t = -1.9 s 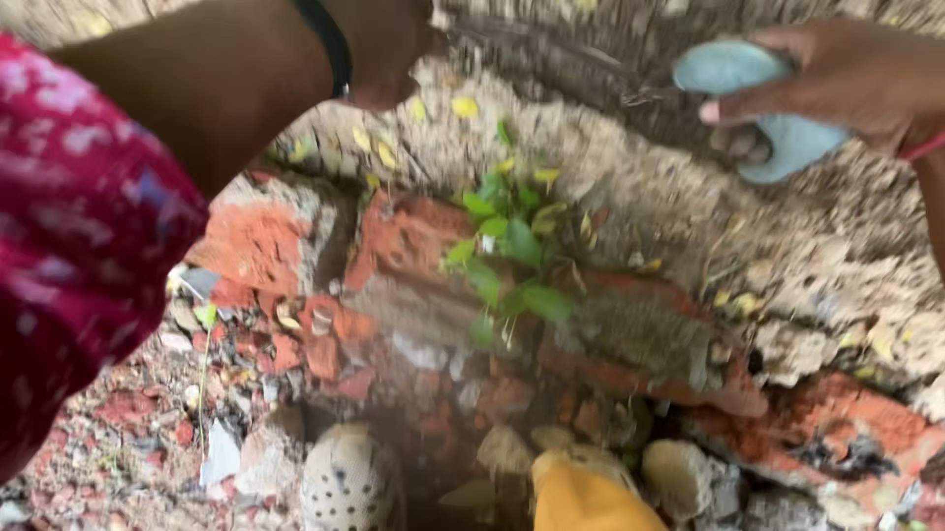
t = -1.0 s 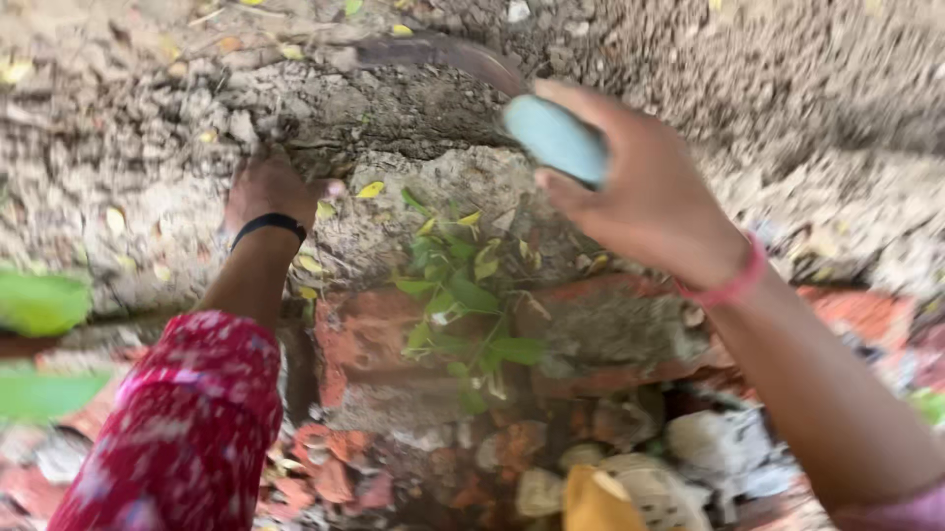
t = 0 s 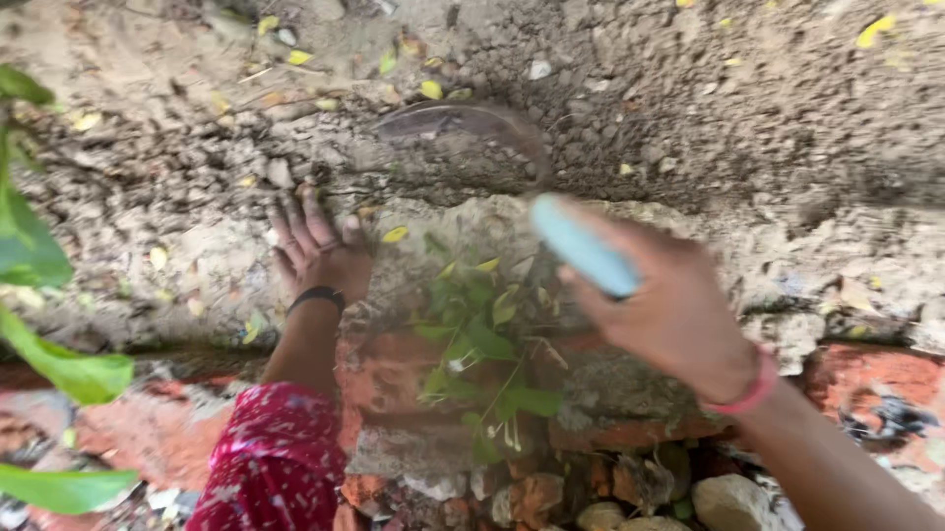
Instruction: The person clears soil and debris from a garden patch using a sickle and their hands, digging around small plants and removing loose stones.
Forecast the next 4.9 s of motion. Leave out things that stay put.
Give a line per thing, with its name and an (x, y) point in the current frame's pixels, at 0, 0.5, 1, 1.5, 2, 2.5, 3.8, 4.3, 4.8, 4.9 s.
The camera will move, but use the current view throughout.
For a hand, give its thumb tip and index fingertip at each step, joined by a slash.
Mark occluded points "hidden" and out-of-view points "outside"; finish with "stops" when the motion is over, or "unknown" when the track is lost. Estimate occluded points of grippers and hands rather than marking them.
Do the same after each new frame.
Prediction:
sickle with light blue handle: (542, 199) (536, 244) (544, 218) (558, 186) (542, 194) (474, 220) (498, 212) (506, 214) (519, 183) (518, 129)
left hand: (354, 220)/(300, 187) (348, 232)/(292, 201) (344, 227)/(295, 204) (349, 222)/(299, 199) (354, 244)/(311, 220) (322, 237)/(276, 220) (330, 223)/(288, 198) stops
right hand: (569, 279)/(565, 211) (565, 330)/(568, 261) (572, 306)/(571, 233) (577, 271)/(591, 190) (554, 266)/(578, 200) (502, 287)/(513, 213) (533, 288)/(529, 209) (533, 280)/(542, 203) (562, 264)/(571, 179) (552, 224)/(562, 135)

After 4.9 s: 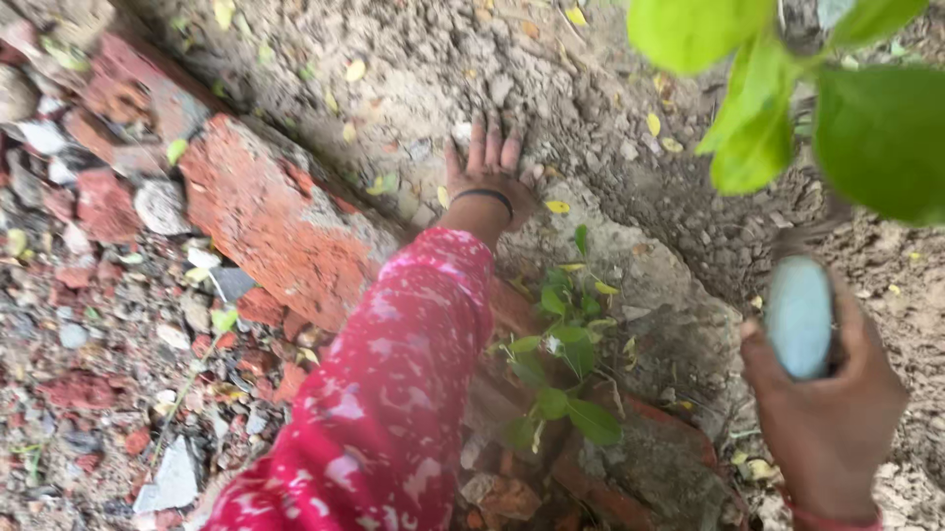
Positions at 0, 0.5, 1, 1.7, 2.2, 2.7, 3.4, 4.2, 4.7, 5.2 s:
sickle with light blue handle: (789, 248) (804, 285) (841, 335) (898, 353) (930, 344) (860, 319) (928, 245) (878, 295) (835, 276) (839, 297)
left hand: (531, 173)/(513, 129) (531, 177)/(512, 131) (532, 181)/(514, 135) (530, 182)/(513, 139) (529, 180)/(513, 141) (533, 179)/(518, 136) (543, 193)/(524, 144) stops
right hand: (743, 331)/(814, 280) (753, 362)/(829, 321) (797, 423)/(876, 397) (799, 422)/(910, 405) (814, 435)/(920, 404) (803, 436)/(856, 406) (935, 311)/outside (881, 362)/(909, 345) (832, 345)/(855, 321) (834, 364)/(867, 342)

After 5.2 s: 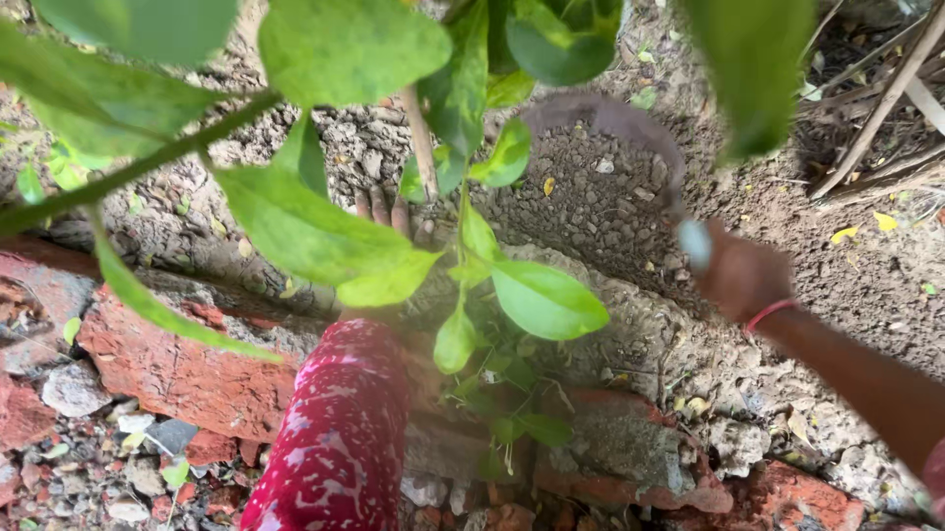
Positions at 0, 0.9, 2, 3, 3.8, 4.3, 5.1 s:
sickle with light blue handle: (681, 211) (701, 203) (674, 196) (724, 211) (674, 264) (725, 209) (712, 234)
left hand: (428, 215)/(402, 179) (428, 218)/(401, 188) (420, 213)/(396, 186) (420, 218)/(401, 192) (415, 213)/(392, 187) (413, 208)/(392, 183) (407, 213)/(389, 187)
right hand: (698, 263)/(712, 237) (715, 269)/(725, 244) (692, 255)/(697, 221) (746, 276)/(752, 237) (701, 315)/(713, 278) (715, 266)/(745, 229) (723, 303)/(737, 265)

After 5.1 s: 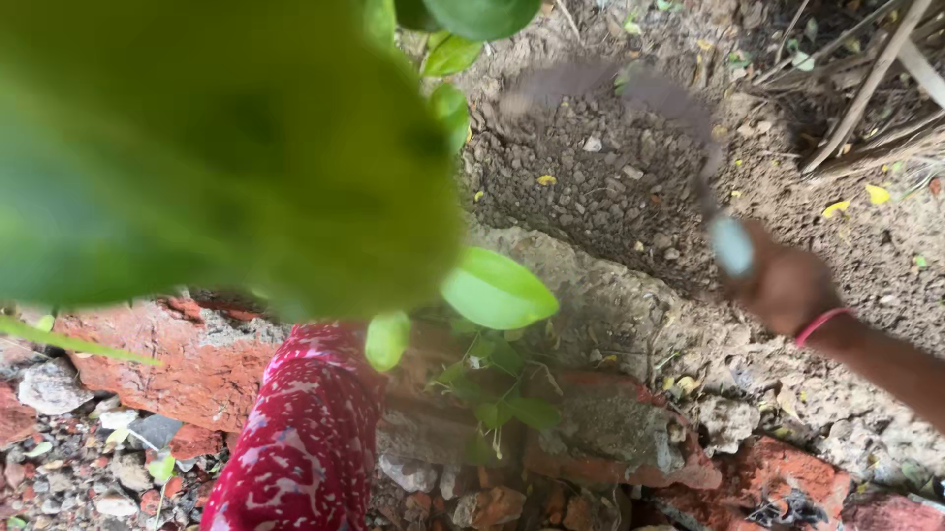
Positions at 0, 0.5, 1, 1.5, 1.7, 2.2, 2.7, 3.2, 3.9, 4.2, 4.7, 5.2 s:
sickle with light blue handle: (710, 207) (745, 194) (759, 168) (694, 209) (762, 144) (812, 131) (843, 173) (810, 221) (675, 195) (676, 233) (618, 170) (685, 189)
left hand: (401, 193)/(382, 167) (405, 182)/(386, 153) (408, 197)/(391, 162) (405, 204)/(388, 169) (403, 210)/(388, 173) (402, 223)/(388, 186) (399, 202)/(386, 165) (395, 197)/(384, 158) (392, 207)/(382, 180) (415, 186)/(393, 148) (410, 192)/(387, 149) (390, 188)/(373, 160)
right hand: (720, 277)/(735, 238) (755, 249)/(762, 216) (749, 236)/(763, 199) (695, 280)/(707, 240) (720, 238)/(751, 197) (780, 226)/(808, 189) (807, 282)/(828, 237) (788, 321)/(812, 282) (665, 273)/(684, 237) (680, 315)/(688, 262) (620, 266)/(631, 200) (701, 284)/(709, 219)

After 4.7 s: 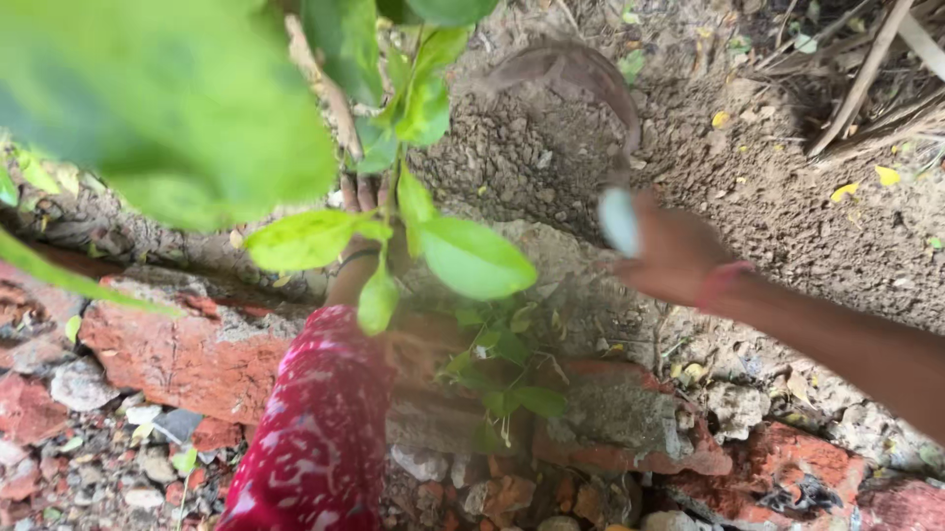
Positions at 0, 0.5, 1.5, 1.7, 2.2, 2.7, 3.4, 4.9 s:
sickle with light blue handle: (619, 177) (688, 196) (717, 219) (817, 213) (749, 247) (703, 279) (723, 223) (723, 223)
left hand: (417, 203)/(393, 163) (397, 201)/(379, 174) (401, 200)/(386, 184) (401, 207)/(390, 200) (397, 202)/(383, 187) (409, 219)/(383, 201) (519, 199)/(439, 148) (489, 181)/(481, 149)
right hand: (624, 273)/(633, 206) (708, 289)/(714, 223) (694, 283)/(709, 280) (764, 305)/(809, 283) (716, 330)/(755, 310) (687, 353)/(708, 308) (586, 262)/(606, 222) (527, 168)/(568, 116)

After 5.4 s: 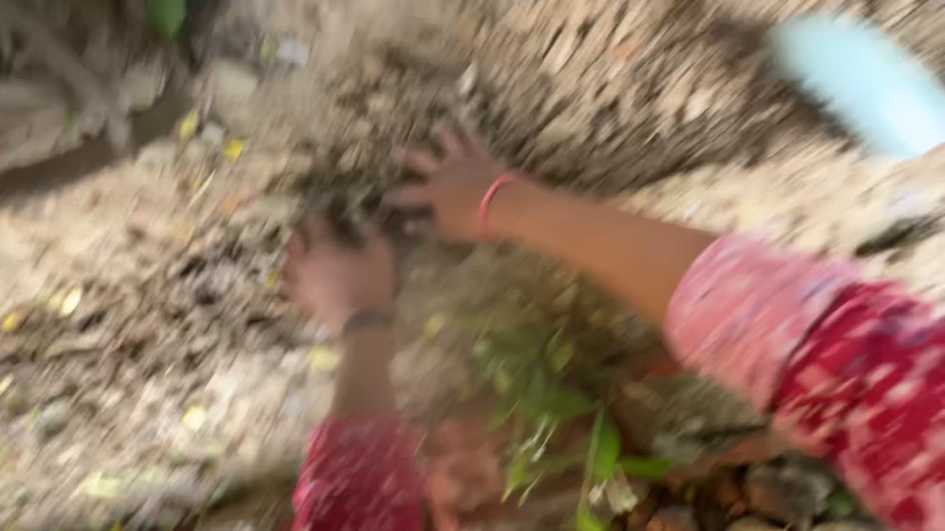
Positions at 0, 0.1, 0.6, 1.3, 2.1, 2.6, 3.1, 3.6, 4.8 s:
left hand: (356, 216)/(318, 211) (351, 218)/(305, 206) (361, 238)/(316, 222) (358, 239)/(319, 221) (358, 240)/(322, 221) (359, 238)/(324, 217) (360, 238)/(323, 221) (359, 238)/(322, 220) (342, 233)/(336, 229)
right hand: (409, 227)/(388, 190) (419, 221)/(399, 189) (471, 203)/(430, 169) (422, 210)/(399, 173) (508, 180)/(512, 156) (515, 164)/(516, 153) (517, 154)/(513, 136) (536, 127)/(545, 83) (461, 253)/(451, 229)

